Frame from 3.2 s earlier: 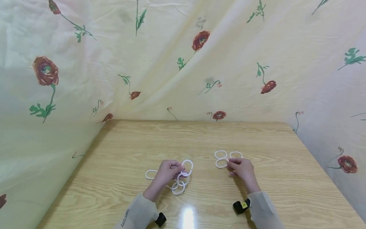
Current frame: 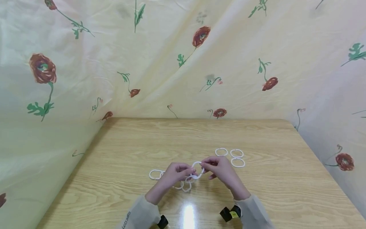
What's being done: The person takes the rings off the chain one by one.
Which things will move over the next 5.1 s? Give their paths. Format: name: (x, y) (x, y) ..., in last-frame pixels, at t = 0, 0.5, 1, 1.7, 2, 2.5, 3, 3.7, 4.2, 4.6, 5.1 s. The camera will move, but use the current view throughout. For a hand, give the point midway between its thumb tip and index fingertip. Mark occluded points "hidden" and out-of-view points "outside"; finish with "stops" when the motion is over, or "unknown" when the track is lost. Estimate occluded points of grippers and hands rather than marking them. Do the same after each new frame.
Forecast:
white plastic ring chain: (185, 182) (186, 177) (188, 174) (187, 175) (187, 175) (187, 176) (188, 177) stops
white plastic ring: (197, 170) (198, 168) (200, 161) (205, 159) (205, 159) (201, 160) (199, 160) (196, 159) (196, 159) (196, 158) (199, 156)
white plastic ring: (189, 179) (192, 177) (191, 171) (193, 164) (193, 164) (193, 164) (194, 165) (194, 168) stops
right hand: (207, 164) (208, 162) (213, 158) (216, 157) (216, 158) (213, 161) (211, 161) (207, 162) (207, 161) (208, 160) (211, 158)

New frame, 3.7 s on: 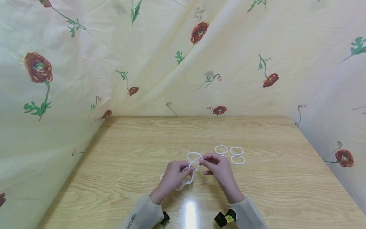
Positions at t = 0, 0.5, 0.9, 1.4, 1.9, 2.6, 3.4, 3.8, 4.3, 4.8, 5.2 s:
white plastic ring: (195, 158) (195, 157) (196, 156) (198, 155) (203, 152) (210, 150) (210, 148) (210, 149) (208, 149) stops
right hand: (206, 160) (206, 160) (207, 158) (211, 156) (215, 154) (221, 151) (221, 148) (220, 149) (221, 149) (219, 146) (212, 147)

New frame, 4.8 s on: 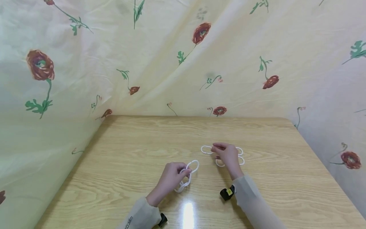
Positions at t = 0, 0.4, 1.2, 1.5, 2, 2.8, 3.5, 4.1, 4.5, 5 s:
white plastic ring chain: (188, 176) (187, 176) (185, 175) (187, 172) (188, 169) (187, 167) (186, 164) stops
white plastic ring: (193, 166) (193, 166) (192, 163) (194, 158) (194, 153) (194, 150) (192, 147) (192, 148) (192, 147) (194, 146)
left hand: (197, 172) (196, 171) (195, 168) (198, 163) (199, 158) (198, 154) (197, 151) (196, 151) (194, 150) (192, 148)
right hand: (219, 146) (212, 148) (203, 156) (202, 155) (204, 151) (204, 147) stops

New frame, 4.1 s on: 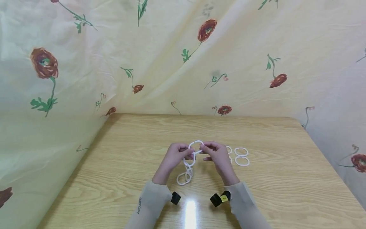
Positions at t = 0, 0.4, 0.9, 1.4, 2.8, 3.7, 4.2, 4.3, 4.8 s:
white plastic ring chain: (189, 164) (189, 164) (190, 163) (190, 162) (187, 160) (184, 155) (184, 152) stops
white plastic ring: (196, 148) (196, 146) (199, 145) (200, 145) (201, 143) (203, 142) stops
left hand: (200, 151) (199, 149) (197, 148) (197, 149) (200, 150) (197, 149) (193, 144) stops
right hand: (206, 146) (206, 146) (208, 145) (209, 144) (211, 143) (214, 141) stops

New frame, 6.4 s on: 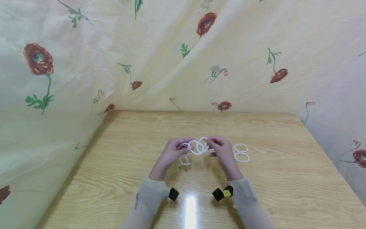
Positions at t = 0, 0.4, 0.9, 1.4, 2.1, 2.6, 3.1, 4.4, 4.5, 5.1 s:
white plastic ring: (203, 145) (203, 145) (202, 146) (202, 146) (204, 145) (207, 144) (210, 146) (212, 153) stops
right hand: (210, 140) (210, 140) (210, 140) (211, 141) (212, 140) (216, 140) (220, 142) (222, 151) (222, 152) (222, 155)

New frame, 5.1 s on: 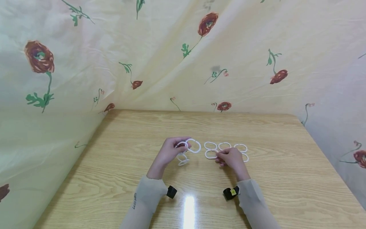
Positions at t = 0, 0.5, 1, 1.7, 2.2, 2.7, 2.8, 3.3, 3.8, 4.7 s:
left hand: (195, 143) (195, 142) (196, 143) (196, 142) (197, 142) (199, 145) (199, 145) (200, 148) (200, 152) (198, 152)
right hand: (222, 155) (222, 153) (218, 149) (206, 151) (205, 152) (207, 148) (208, 147) (210, 144) (210, 144) (214, 143)

